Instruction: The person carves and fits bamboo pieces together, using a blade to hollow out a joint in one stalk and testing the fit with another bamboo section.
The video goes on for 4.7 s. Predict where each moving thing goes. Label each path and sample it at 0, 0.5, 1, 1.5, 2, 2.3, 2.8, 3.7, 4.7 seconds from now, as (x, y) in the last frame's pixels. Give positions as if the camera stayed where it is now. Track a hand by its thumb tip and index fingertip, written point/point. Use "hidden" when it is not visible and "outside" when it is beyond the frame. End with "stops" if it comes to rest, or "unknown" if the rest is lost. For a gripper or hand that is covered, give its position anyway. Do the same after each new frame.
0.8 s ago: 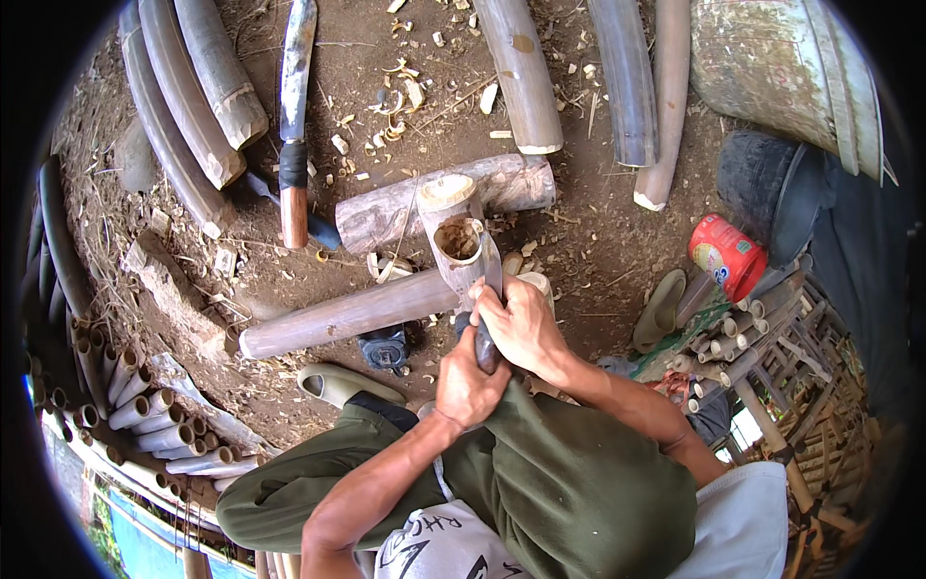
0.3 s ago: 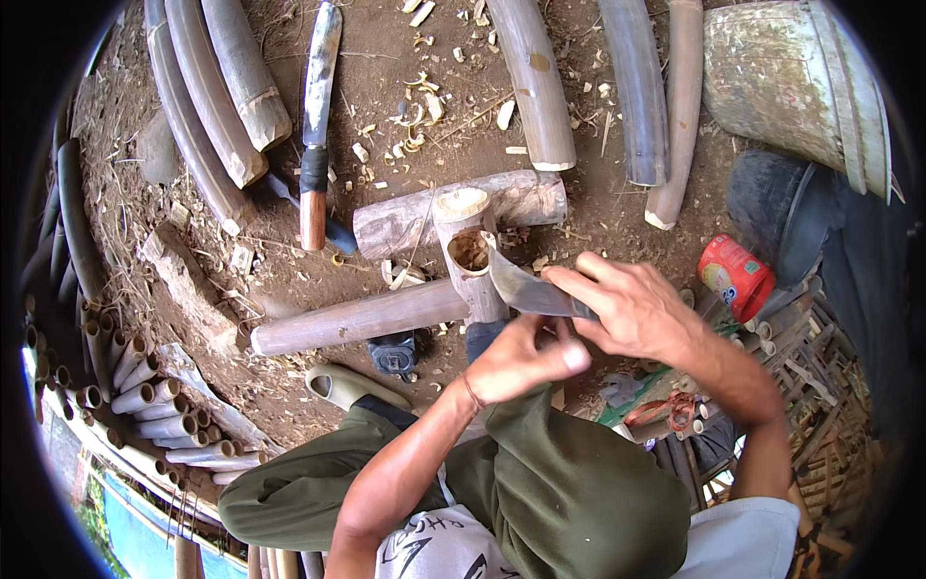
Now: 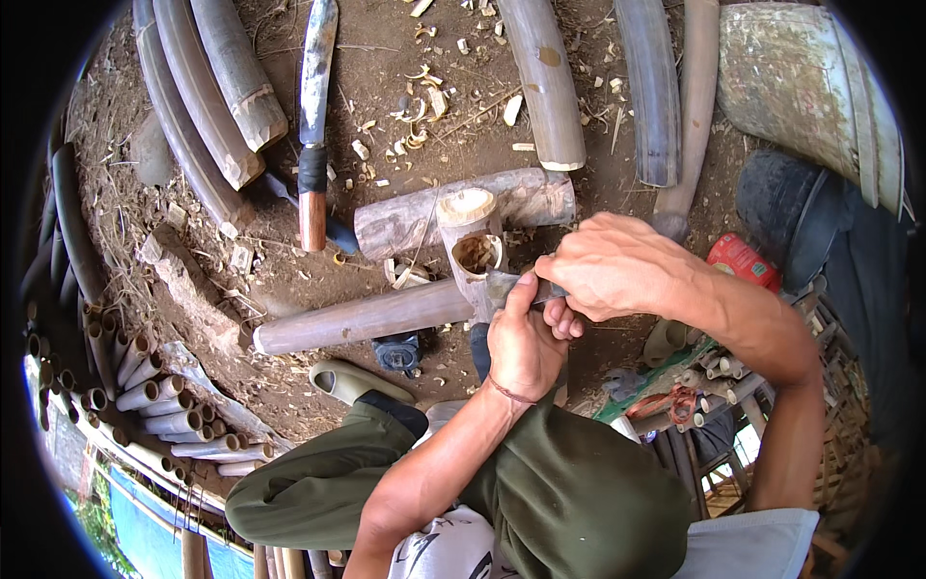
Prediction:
curved carving knife with dark wooden handle: (547, 287) (478, 308) (527, 270) (553, 276) (600, 326) (612, 261) (606, 247) (525, 362) (520, 359)
left hand: (524, 272)/(552, 298) (482, 292)/(474, 313) (506, 253)/(535, 278) (584, 355)/(560, 295) (576, 382)/(548, 320) (468, 279)/(425, 242) (498, 271)/(456, 245) (494, 289)/(450, 234) (486, 300)/(466, 245)
right hand: (571, 294)/(577, 288) (475, 333)/(487, 315) (544, 276)/(542, 258) (534, 283)/(555, 275) (581, 334)/(568, 310) (583, 268)/(596, 240) (579, 245)/(593, 221) (508, 392)/(504, 380) (516, 391)/(506, 381)

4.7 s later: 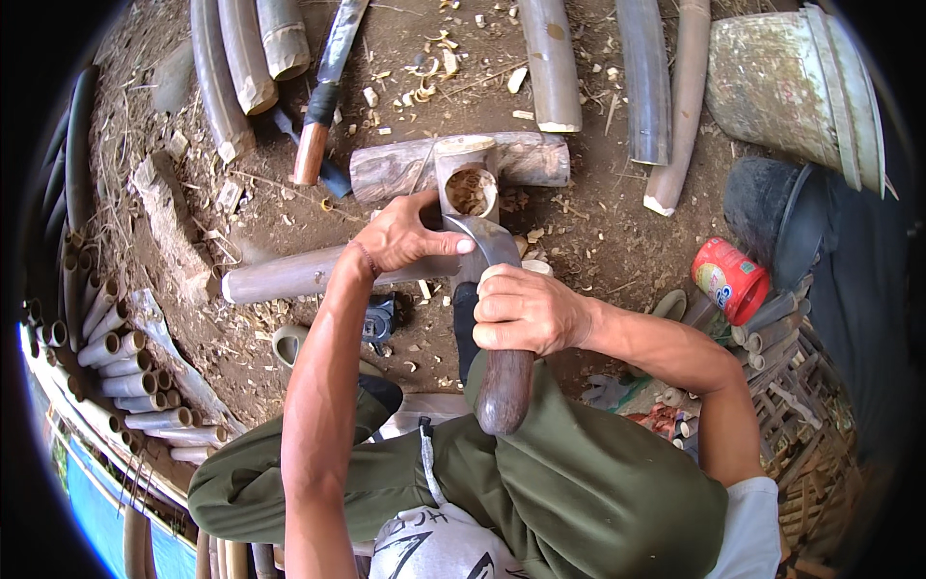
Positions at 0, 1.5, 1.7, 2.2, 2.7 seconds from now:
curved carving knife with dark wooden handle: (505, 311) (533, 133) (659, 210) (597, 259) (596, 260)
left hand: (472, 248)/(455, 205) (480, 249)/(466, 212) (475, 258)/(471, 229) (434, 198)/(421, 190) (287, 97)/(241, 85)
right hand: (499, 350)/(488, 334) (509, 143)/(520, 134) (652, 194)/(663, 187) (587, 278)/(615, 247) (594, 286)/(619, 252)

